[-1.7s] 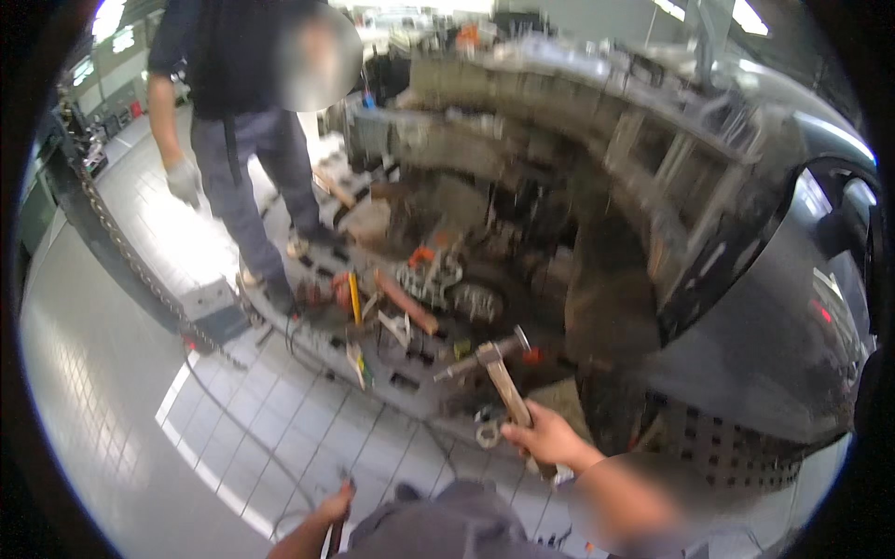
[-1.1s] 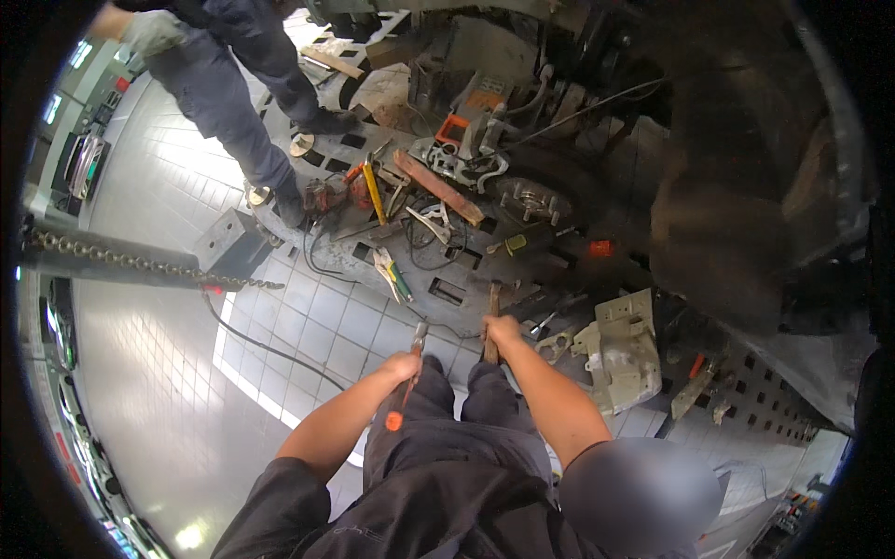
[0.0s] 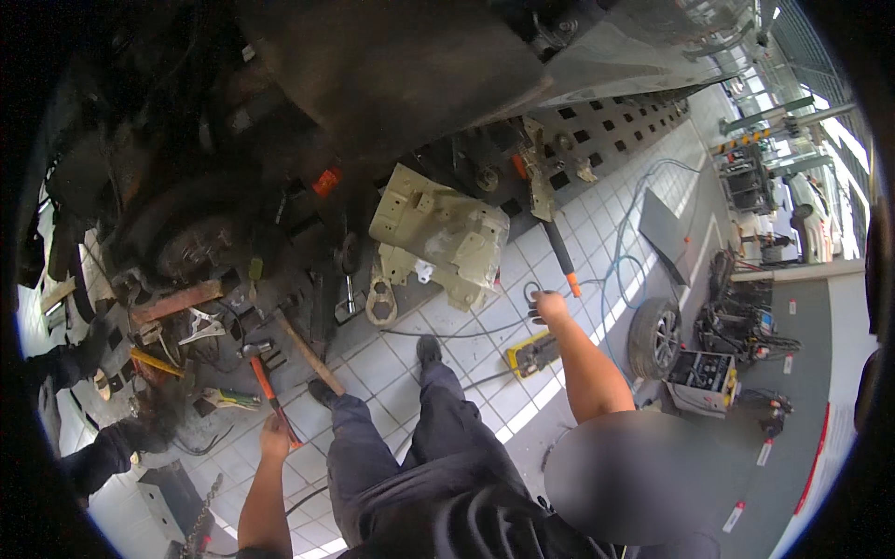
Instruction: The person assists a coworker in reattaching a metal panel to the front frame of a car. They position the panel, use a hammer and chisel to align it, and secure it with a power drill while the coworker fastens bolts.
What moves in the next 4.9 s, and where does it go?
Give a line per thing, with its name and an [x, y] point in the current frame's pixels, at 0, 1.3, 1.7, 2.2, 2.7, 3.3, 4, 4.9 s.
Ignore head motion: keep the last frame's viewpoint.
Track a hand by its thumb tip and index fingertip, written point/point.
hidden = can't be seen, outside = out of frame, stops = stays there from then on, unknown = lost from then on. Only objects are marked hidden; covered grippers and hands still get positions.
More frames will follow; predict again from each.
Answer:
cream stamped metal panel: [439, 238] [442, 317] [342, 470] [287, 480] [250, 522] [294, 472] [291, 475] [290, 461]
left hand: [283, 424]/[280, 419] [308, 463]/[309, 462] [289, 452]/[298, 444] [187, 475]/[214, 452] [176, 499]/[192, 470] [260, 498]/[275, 473] [275, 520]/[282, 499] [272, 522]/[271, 492]
right hand: [531, 293]/[530, 297] [531, 332]/[521, 309] [526, 450]/[514, 404] [485, 471]/[447, 416] [402, 512]/[361, 472] [382, 377]/[376, 377] [359, 389]/[357, 398] [457, 332]/[454, 334]

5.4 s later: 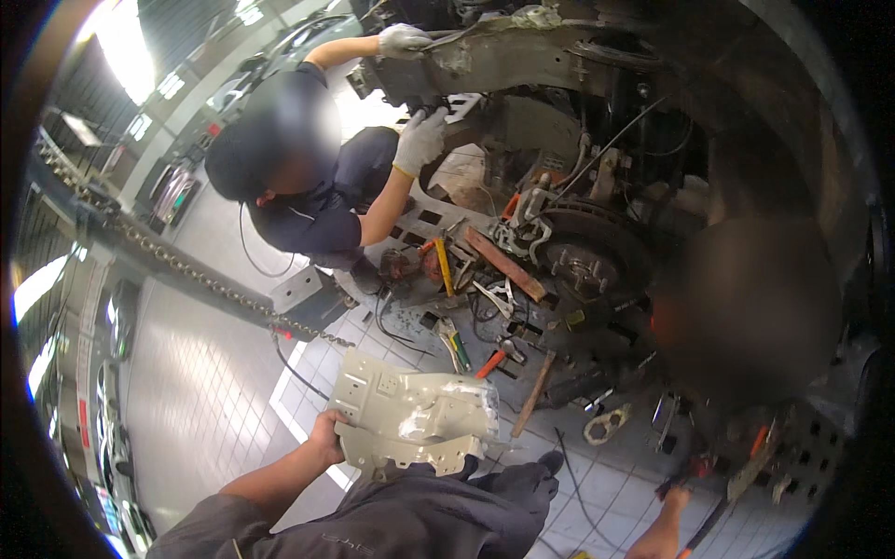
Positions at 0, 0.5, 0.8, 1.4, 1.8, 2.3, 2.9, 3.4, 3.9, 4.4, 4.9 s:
cream stamped metal panel: [415, 415] [420, 435] [413, 392] [406, 305] [412, 274] [403, 263] [404, 211] [380, 202] [373, 211] [452, 112] [418, 78]
red cordless drill: [688, 472] [672, 485] [601, 511] [299, 288] [346, 99] [300, 23] [332, 52] [347, 76] [357, 67] [315, 186] [284, 99]
left hand: [344, 418]/[365, 415] [352, 434]/[370, 431] [337, 395]/[363, 388] [347, 304]/[378, 299] [350, 274]/[379, 269] [333, 250]/[368, 253] [346, 230]/[378, 223] [339, 217]/[366, 206] [341, 193]/[370, 184] [346, 143]/[367, 136] [352, 110]/[373, 110]
right hand: [673, 482]/[680, 481] [666, 481]/[688, 464] [596, 515]/[620, 491] [326, 350]/[351, 289] [324, 134]/[348, 95] [285, 57]/[323, 22] [282, 69]/[314, 51] [277, 90]/[306, 72] [279, 96]/[276, 81] [281, 121]/[288, 119] [267, 124]/[272, 107]

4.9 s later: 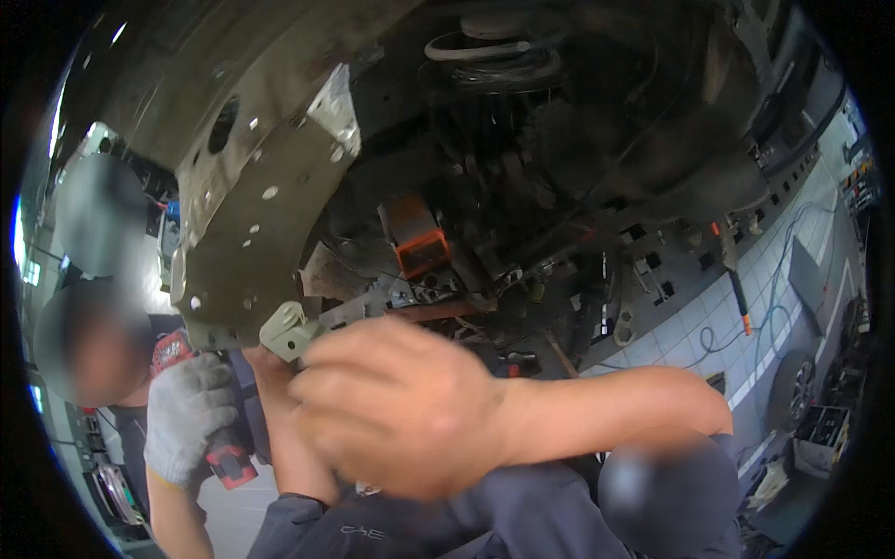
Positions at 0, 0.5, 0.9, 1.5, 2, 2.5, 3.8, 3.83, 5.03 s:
cream stamped metal panel: [273, 231] [239, 328] [210, 310] [189, 230] [230, 224] [225, 224] [222, 212] [220, 214] [211, 206]
left hand: [240, 318]/[258, 299] [219, 333]/[228, 312] [230, 310]/[242, 285] [233, 313]/[248, 287] [201, 291]/[217, 259] [186, 296]/[211, 269] [210, 301]/[224, 271] [207, 298]/[222, 268] [192, 323]/[225, 299]
right hand: [342, 438]/[324, 417] [251, 356]/[251, 243] [219, 326]/[236, 227] [192, 257]/[229, 228] [295, 137]/[325, 119] [306, 94]/[298, 118] [316, 66]/[346, 88] [317, 66]/[347, 88] [206, 262]/[225, 213]

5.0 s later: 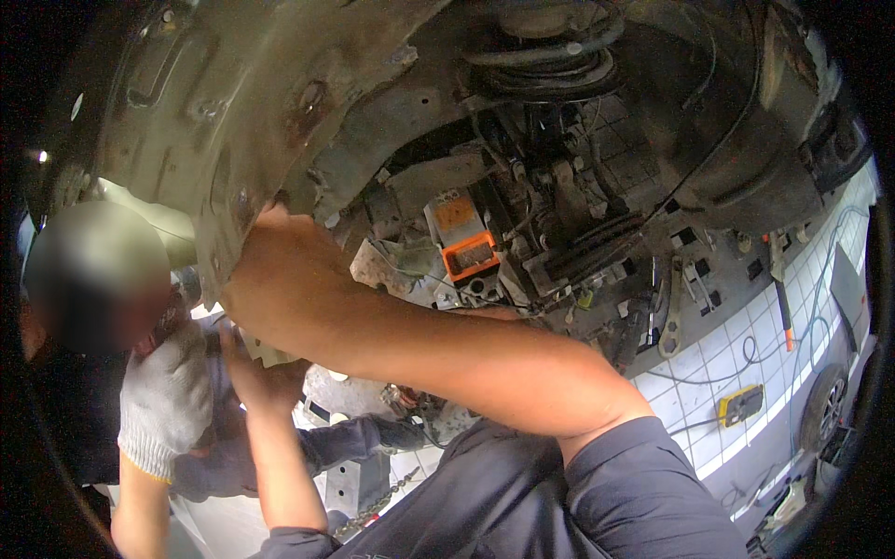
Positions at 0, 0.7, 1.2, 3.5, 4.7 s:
cream stamped metal panel: [238, 224] [230, 238] [220, 280] [228, 257] [225, 263]
left hand: [224, 338]/[259, 311] [253, 345]/[268, 317] [262, 338]/[272, 312] [274, 309]/[298, 274] [262, 308]/[290, 272]

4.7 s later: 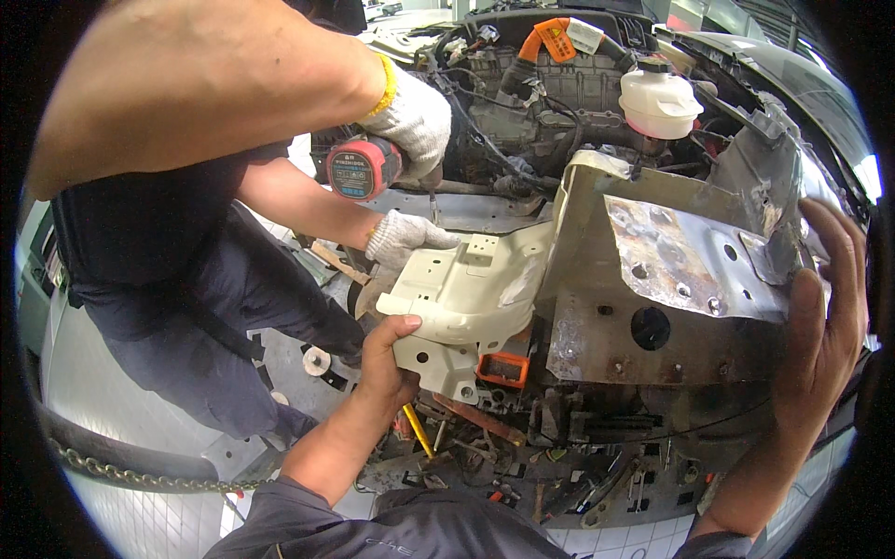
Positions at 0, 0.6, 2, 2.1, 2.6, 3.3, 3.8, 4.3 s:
cream stamped metal panel: [475, 291] [470, 293] [454, 321] [454, 321] [430, 288] [451, 292] [446, 294] [441, 298]
left hand: [408, 319]/[436, 302] [407, 320]/[436, 302] [322, 381]/[320, 331] [368, 432]/[350, 347] [575, 283]/[552, 238] [571, 311]/[547, 256] [580, 323]/[547, 256] [583, 329]/[544, 255]

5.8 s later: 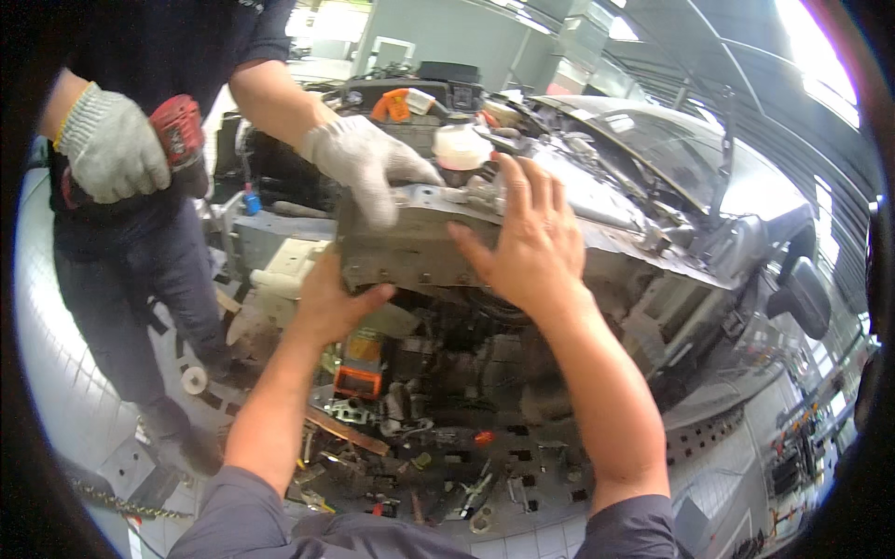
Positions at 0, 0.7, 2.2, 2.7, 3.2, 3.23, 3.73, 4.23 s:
cream stamped metal panel: [296, 273] [293, 279] [294, 278] [296, 275] [283, 280] [283, 282] [278, 285] [275, 288]
left hand: [387, 289]/[358, 245] [400, 289]/[361, 237] [396, 285]/[361, 240] [376, 279]/[363, 247] [372, 270]/[351, 239] [372, 270]/[351, 239] stops
right hand: [464, 228]/[517, 157] [477, 229]/[513, 165] [460, 255]/[476, 198] [344, 266]/[376, 218] [370, 298]/[392, 269] [372, 298]/[393, 268] [384, 302]/[393, 257] [381, 304]/[390, 257]

